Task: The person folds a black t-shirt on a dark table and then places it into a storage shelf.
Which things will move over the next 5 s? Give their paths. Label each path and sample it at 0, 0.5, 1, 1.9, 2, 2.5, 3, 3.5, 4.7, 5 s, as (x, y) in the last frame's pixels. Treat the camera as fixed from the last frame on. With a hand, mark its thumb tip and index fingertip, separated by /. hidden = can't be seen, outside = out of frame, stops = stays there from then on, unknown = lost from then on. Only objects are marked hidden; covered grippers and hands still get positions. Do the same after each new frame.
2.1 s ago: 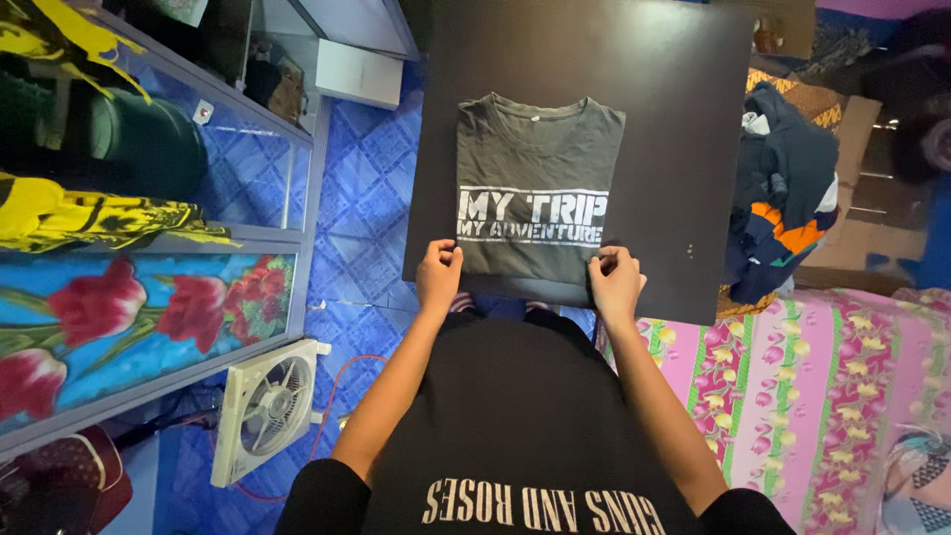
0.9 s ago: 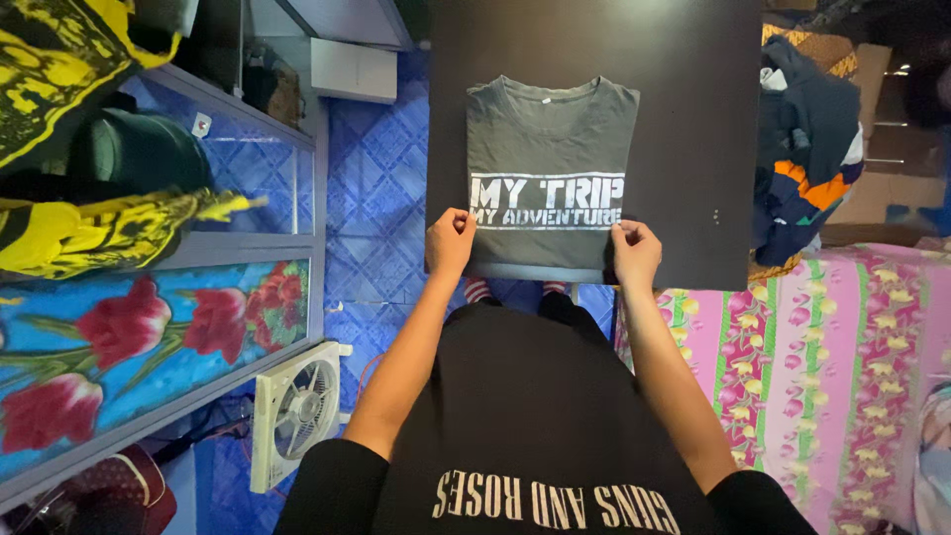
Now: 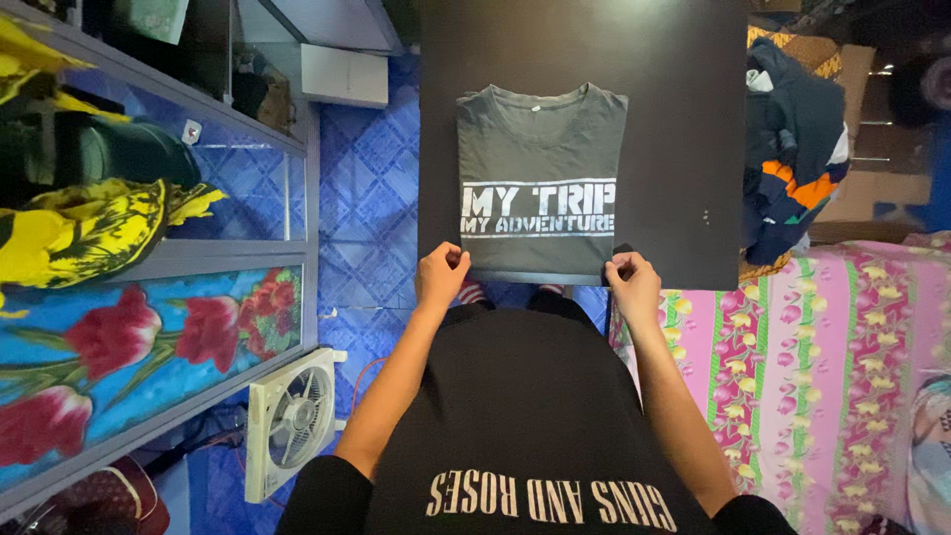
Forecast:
dark t-shirt with white lettering: (539, 178) (539, 175) (541, 170) (540, 170) (540, 171) (540, 168) (540, 167) (542, 165) (545, 135) (543, 133)
left hand: (467, 253)/(459, 254) (541, 225)/(531, 188) (534, 225)/(527, 186) (467, 217)/(448, 178) (480, 207)/(468, 166) (537, 191)/(531, 151) (495, 171)/(469, 133) (503, 145)/(480, 92) (515, 106)/(491, 64) (552, 138)/(536, 97)
right hand: (608, 263)/(614, 263) (554, 227)/(569, 190) (544, 232)/(554, 191) (607, 223)/(627, 183) (597, 215)/(618, 171) (545, 192)/(552, 151) (589, 181)/(620, 146) (597, 132)/(622, 93) (577, 108)/(597, 63) (548, 140)/(552, 100)

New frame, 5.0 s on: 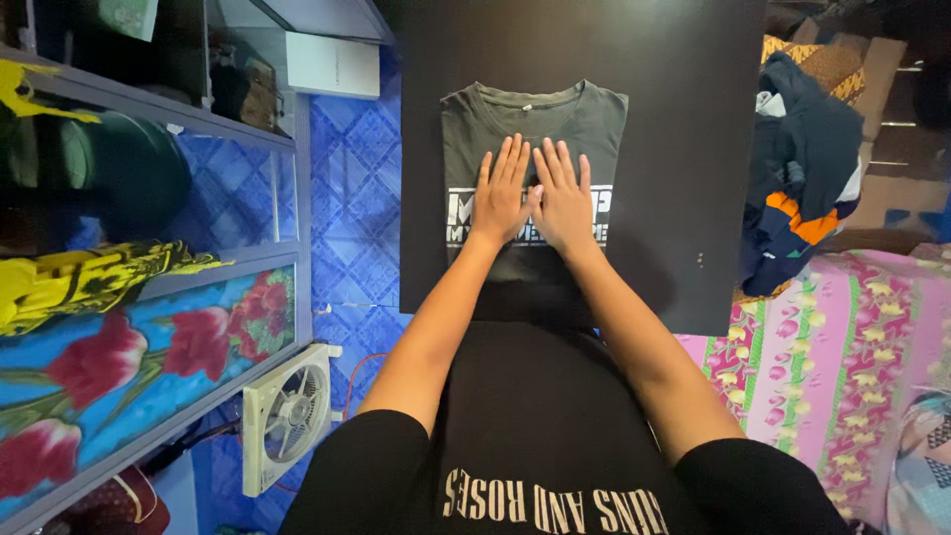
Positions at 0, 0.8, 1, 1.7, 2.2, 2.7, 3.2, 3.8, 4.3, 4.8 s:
dark t-shirt with white lettering: (530, 181) (533, 188) (533, 190) (533, 195) (534, 201) (531, 232) (531, 231) (532, 228) (529, 243) (528, 242)
left hand: (539, 187)/(524, 143) (459, 191)/(440, 155) (496, 214)/(480, 177) (517, 250)/(504, 210) (493, 253)/(474, 214) (487, 285)/(473, 247) (467, 237)/(454, 214) (459, 217)/(448, 213) (462, 226)/(450, 225) (462, 211)/(458, 232)
right hand: (535, 189)/(541, 148) (607, 204)/(634, 170) (589, 223)/(612, 183) (540, 256)/(552, 215) (563, 258)/(585, 218) (563, 295)/(583, 254) (591, 243)/(604, 226) (599, 228)/(609, 228) (595, 237)/(605, 237) (599, 220)/(598, 223)

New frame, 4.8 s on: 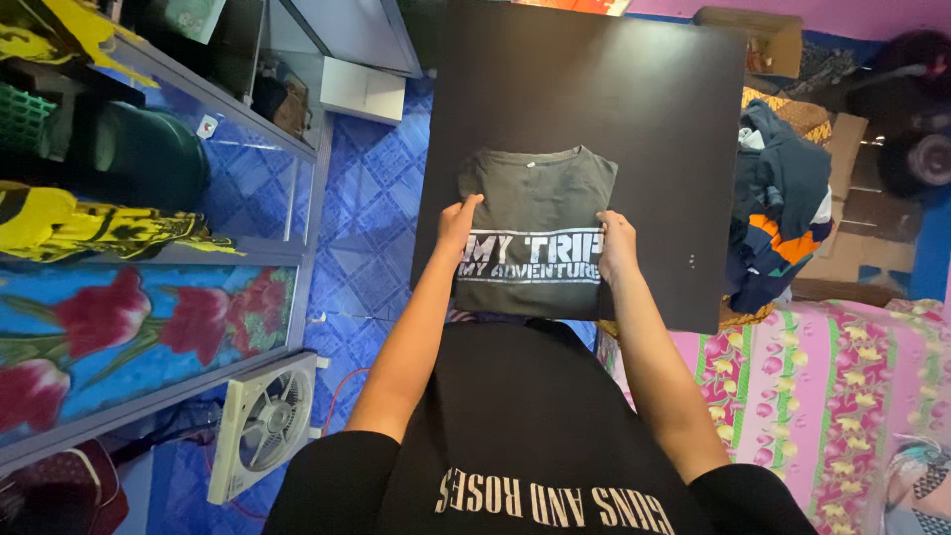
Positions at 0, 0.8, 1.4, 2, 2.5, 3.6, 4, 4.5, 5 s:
dark t-shirt with white lettering: (535, 230) (502, 250) (460, 255) (441, 223) (434, 200) (314, 183) (246, 166) (167, 135) (111, 75)
left hand: (477, 198)/(471, 220) (446, 215)/(456, 218) (393, 227)/(408, 219) (359, 208)/(372, 194) (349, 201)/(357, 185) (227, 195)/(238, 180) (142, 172)/(164, 155) (63, 143)/(78, 122) outside/(0, 52)
right hand: (601, 211)/(600, 215) (552, 224)/(546, 216) (509, 231)/(503, 212) (496, 189)/(489, 166) (493, 159)/(483, 136) (377, 144)/(369, 118) (308, 130)/(300, 97) (238, 105)/(237, 62) (198, 45)/outside

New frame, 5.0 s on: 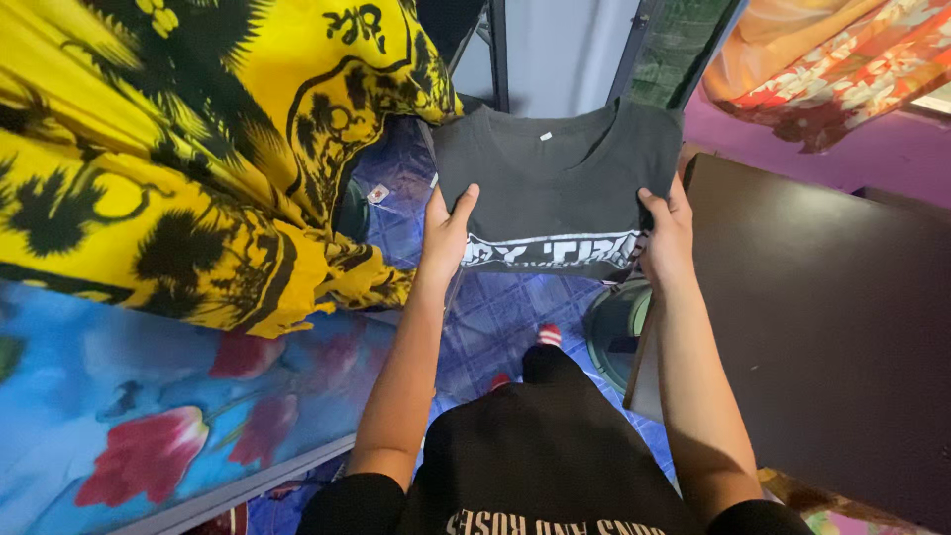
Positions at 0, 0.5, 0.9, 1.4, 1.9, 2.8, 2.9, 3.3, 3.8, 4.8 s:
dark t-shirt with white lettering: (554, 201) (566, 118) (571, 45) outside outside outside outside outside outside outside
left hand: (476, 189)/(472, 168) (479, 108)/(478, 91) (510, 44)/(495, 29) (498, 3)/outside outside outside outside outside outside outside
right hand: (643, 193)/(649, 156) (658, 111)/(667, 67) (642, 37)/(651, 3) outside outside outside outside outside outside outside

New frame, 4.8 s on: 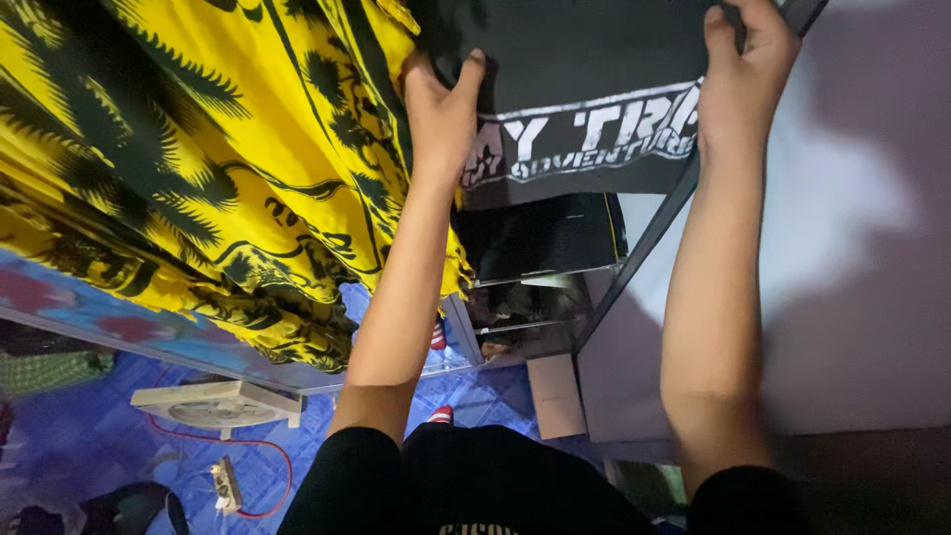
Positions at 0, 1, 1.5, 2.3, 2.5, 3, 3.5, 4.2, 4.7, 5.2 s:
dark t-shirt with white lettering: (580, 92) (575, 23) (561, 35) (560, 32) (561, 36) (562, 39) (557, 51) (559, 46) (560, 56) (562, 64)
left hand: (474, 56)/(449, 54) outside outside (454, 40)/(431, 13) (450, 43)/(424, 14) (543, 43)/(523, 4) (538, 77)/(504, 34) (538, 104)/(499, 49) (551, 108)/(509, 48) (539, 140)/(512, 86)

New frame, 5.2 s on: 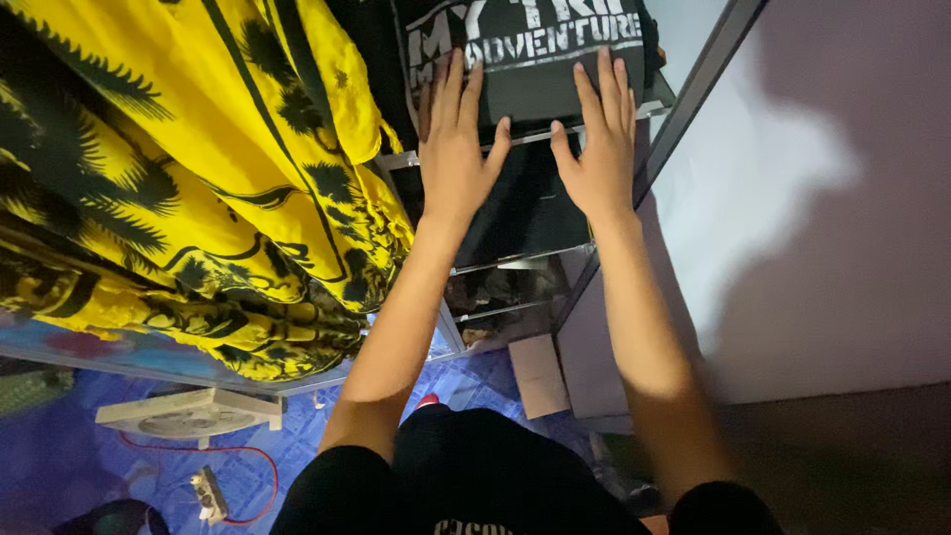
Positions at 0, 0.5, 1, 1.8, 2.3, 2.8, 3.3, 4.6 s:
dark t-shirt with white lettering: (526, 36) (468, 84) (468, 84) (468, 84) (468, 84) (468, 84) (468, 84) hidden
left hand: (505, 118)/(473, 60) (543, 187)/(528, 133) (543, 237)/(542, 212) (545, 286)/(553, 279) (524, 302)/(534, 301) (494, 335)/(504, 337) (486, 389)/(494, 391) outside
right hand: (557, 122)/(576, 65) (575, 165)/(592, 116) (595, 220)/(596, 204) (581, 304)/(581, 293) (555, 335)/(556, 327) (515, 379)/(519, 373) (496, 446)/(501, 439) outside

